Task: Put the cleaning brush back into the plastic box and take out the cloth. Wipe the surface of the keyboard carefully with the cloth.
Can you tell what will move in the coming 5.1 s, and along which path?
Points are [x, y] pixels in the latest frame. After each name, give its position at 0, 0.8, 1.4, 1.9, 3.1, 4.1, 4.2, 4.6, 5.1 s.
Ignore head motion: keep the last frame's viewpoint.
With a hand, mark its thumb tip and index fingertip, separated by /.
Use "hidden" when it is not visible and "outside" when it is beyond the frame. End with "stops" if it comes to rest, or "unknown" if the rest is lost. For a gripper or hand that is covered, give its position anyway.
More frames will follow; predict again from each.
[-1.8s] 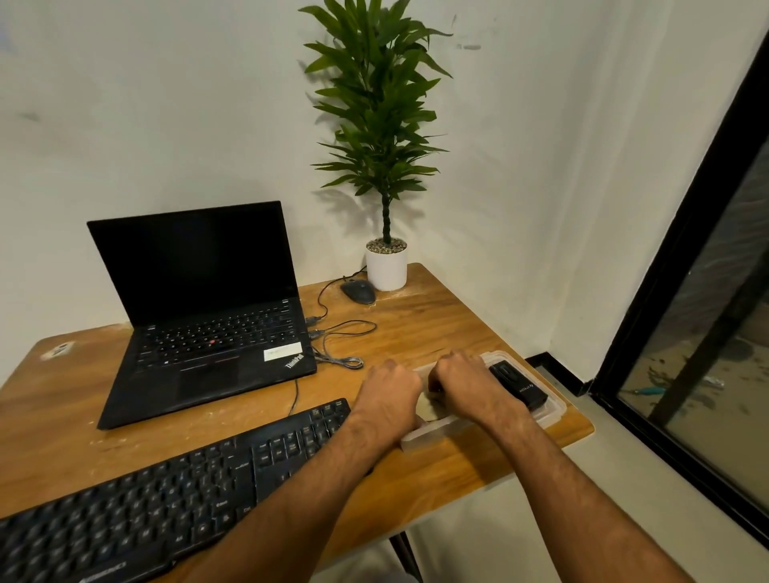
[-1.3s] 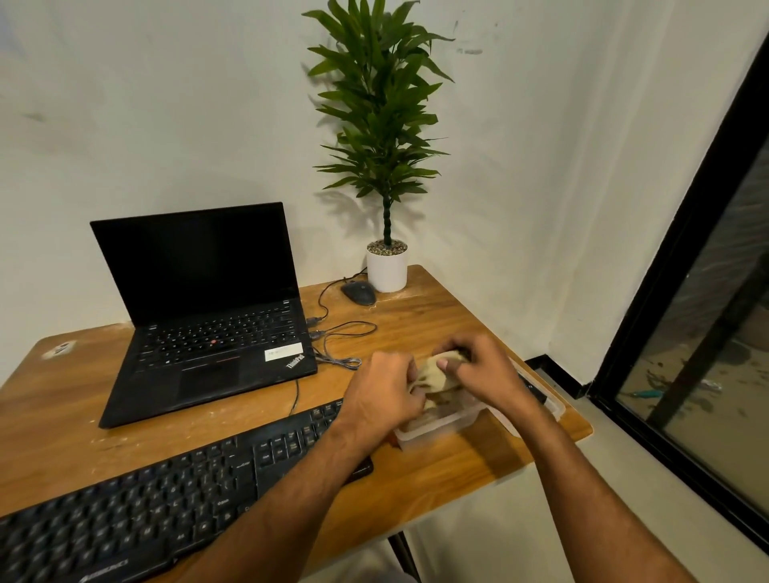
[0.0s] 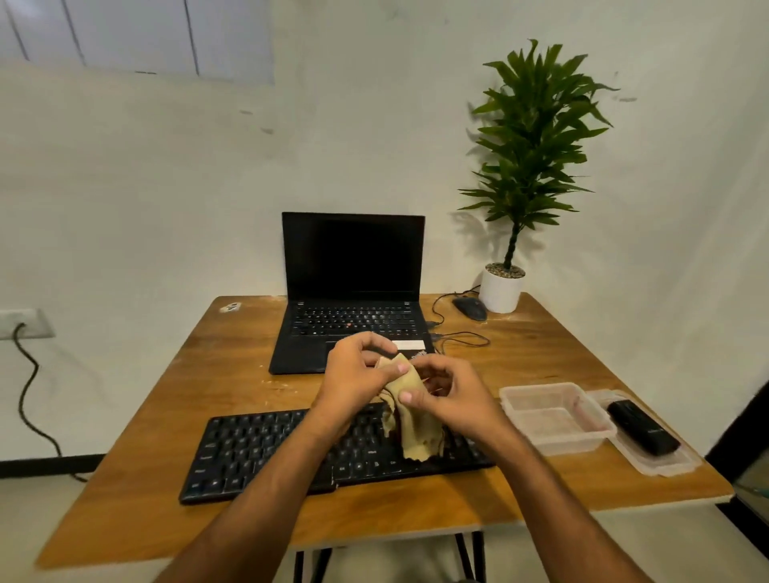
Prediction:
beige cleaning cloth: [411, 409] [358, 414] [366, 433] [365, 426] [288, 408] [253, 424] [251, 425] [243, 426] [216, 435]
left hand: [406, 367]/[397, 353] [372, 352]/[366, 366] [363, 396]/[366, 386] [350, 395]/[361, 387] [254, 396]/[246, 380] [222, 503]/[222, 408] [222, 503]/[222, 406] [223, 503]/[222, 406] [222, 499]/[216, 402]
right hand: [396, 397]/[401, 366] [365, 375]/[369, 369] [382, 397]/[377, 387] [388, 389]/[392, 384] [314, 393]/[317, 382] [211, 450]/[225, 421] [219, 444]/[222, 432] [227, 443]/[220, 428] [217, 460]/[194, 439]

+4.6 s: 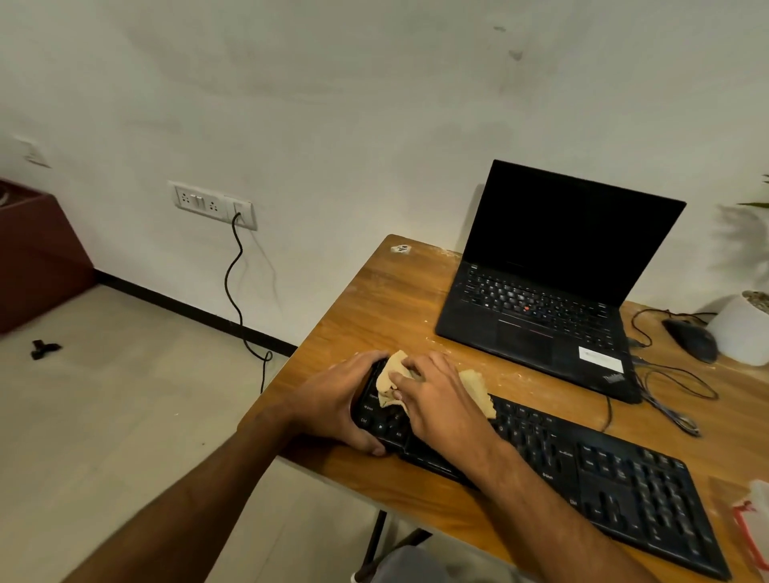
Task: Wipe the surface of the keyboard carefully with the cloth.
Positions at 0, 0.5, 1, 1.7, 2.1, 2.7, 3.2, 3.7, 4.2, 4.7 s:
beige cleaning cloth: [415, 385] [389, 384] [390, 365] [409, 364] [399, 363] [391, 378] [388, 395] [387, 371] [384, 399] [371, 399]
right hand: [395, 394]/[389, 376] [383, 407]/[368, 378] [411, 370]/[382, 357] [429, 363]/[407, 358] [428, 374]/[395, 368] [418, 384]/[392, 382] [409, 397]/[382, 395] [409, 375]/[372, 362] [388, 415]/[366, 400] [384, 419]/[358, 397]

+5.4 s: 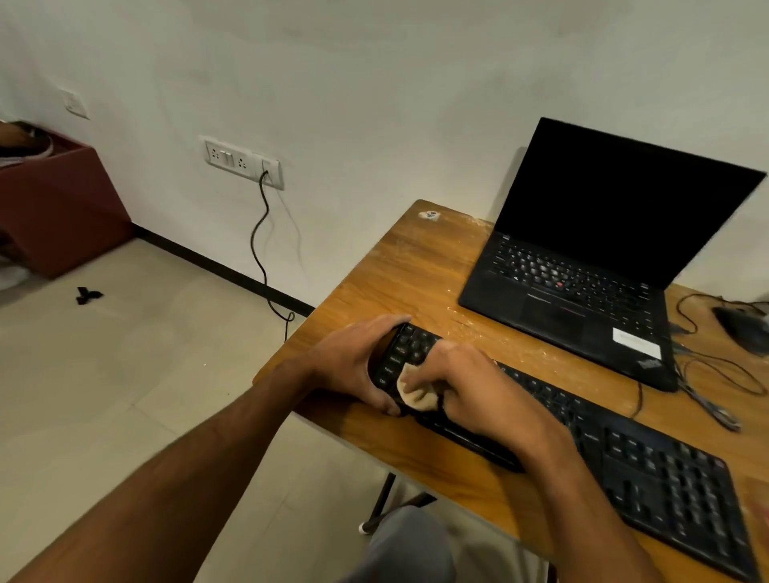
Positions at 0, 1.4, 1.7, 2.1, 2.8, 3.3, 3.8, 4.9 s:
beige cleaning cloth: [417, 388] [427, 381] [423, 364] [434, 360] [435, 341] [434, 345] [440, 349] [455, 360]
left hand: [400, 407]/[413, 317] [400, 413]/[414, 317] [400, 413]/[414, 319] [400, 412]/[413, 318] [413, 423]/[427, 315] [415, 423]/[427, 323] stops
right hand: [423, 386]/[396, 383] [442, 387]/[411, 376] [434, 369]/[410, 359] [452, 368]/[421, 351] [456, 346]/[422, 330] [453, 353]/[422, 336] [460, 359]/[428, 342] [475, 368]/[439, 353]

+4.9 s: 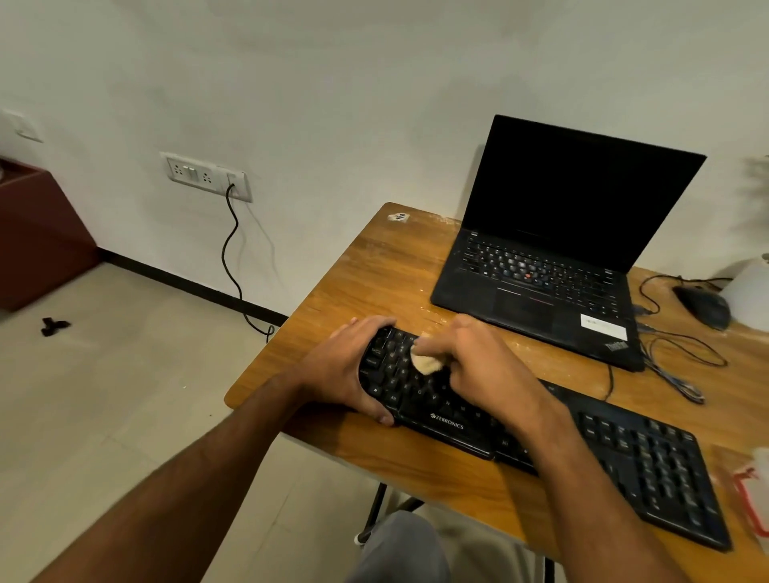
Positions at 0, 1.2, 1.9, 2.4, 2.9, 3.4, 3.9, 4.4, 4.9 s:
beige cleaning cloth: [428, 358] [437, 385] [420, 423] [436, 405] [446, 348] [458, 340] [460, 345] [447, 349] [440, 354]
left hand: [395, 420]/[399, 321] [393, 420]/[400, 320] [393, 414]/[398, 319] [392, 418]/[400, 316] [412, 427]/[436, 323] [412, 420]/[428, 320] stops
right hand: [449, 364]/[412, 352] [448, 379]/[411, 373] [417, 422]/[397, 412] [458, 405]/[420, 399] [465, 352]/[433, 336] [480, 346]/[448, 323] [486, 348]/[449, 335] [471, 355]/[439, 349] [455, 363]/[427, 353]

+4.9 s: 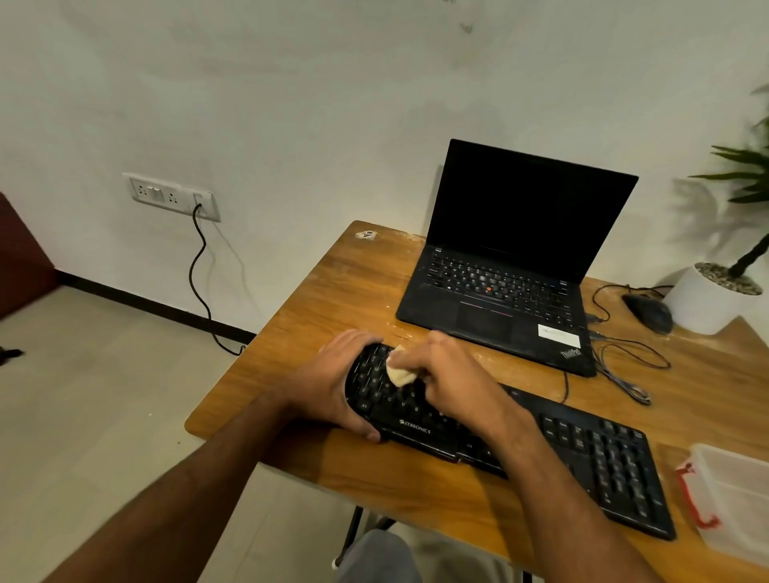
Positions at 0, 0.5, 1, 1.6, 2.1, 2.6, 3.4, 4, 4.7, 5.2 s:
beige cleaning cloth: [401, 369] [391, 384] [394, 385] [415, 406] [427, 413] [424, 422] [429, 419] [431, 413] [440, 373] [443, 381]
left hand: [380, 436]/[389, 341] [381, 436]/[388, 340] [379, 436]/[388, 338] [378, 434]/[385, 338] [379, 432]/[386, 338] [378, 435]/[387, 338] [378, 433]/[387, 337] [402, 446]/[417, 346] stops
right hand: [416, 377]/[389, 368] [399, 392]/[375, 378] [403, 395]/[379, 381] [427, 410]/[401, 396] [444, 418]/[414, 402] [435, 428]/[410, 419] [437, 425]/[415, 413] [439, 419]/[412, 402] [465, 383]/[429, 364] [464, 392]/[430, 371]

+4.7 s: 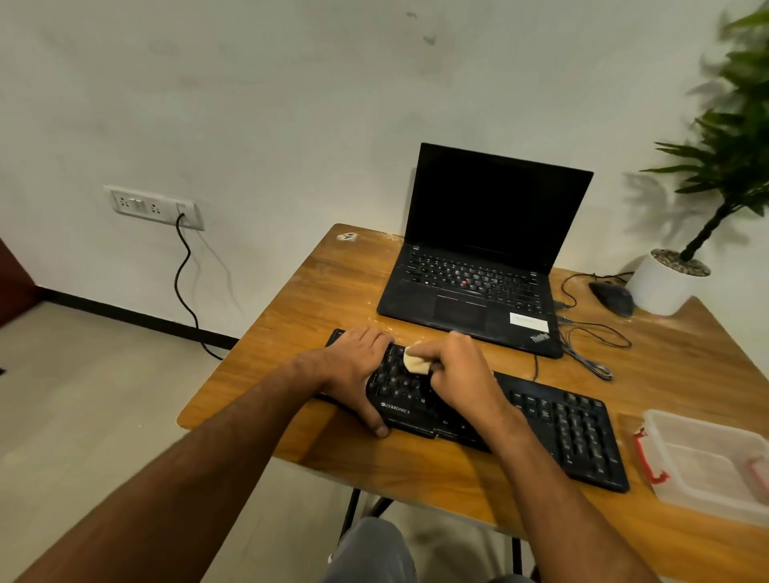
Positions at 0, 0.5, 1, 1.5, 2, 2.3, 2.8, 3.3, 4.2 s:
beige cleaning cloth: [417, 359] [421, 367] [424, 387] [432, 402] [417, 374] [409, 379] [440, 365] [421, 359] [423, 395]
right hand: [440, 367]/[407, 352] [439, 375]/[408, 359] [444, 386]/[412, 375] [448, 394]/[420, 387] [442, 382]/[409, 366] [426, 379]/[399, 362] [466, 371]/[439, 367] [438, 368]/[414, 354] [442, 396]/[414, 385]

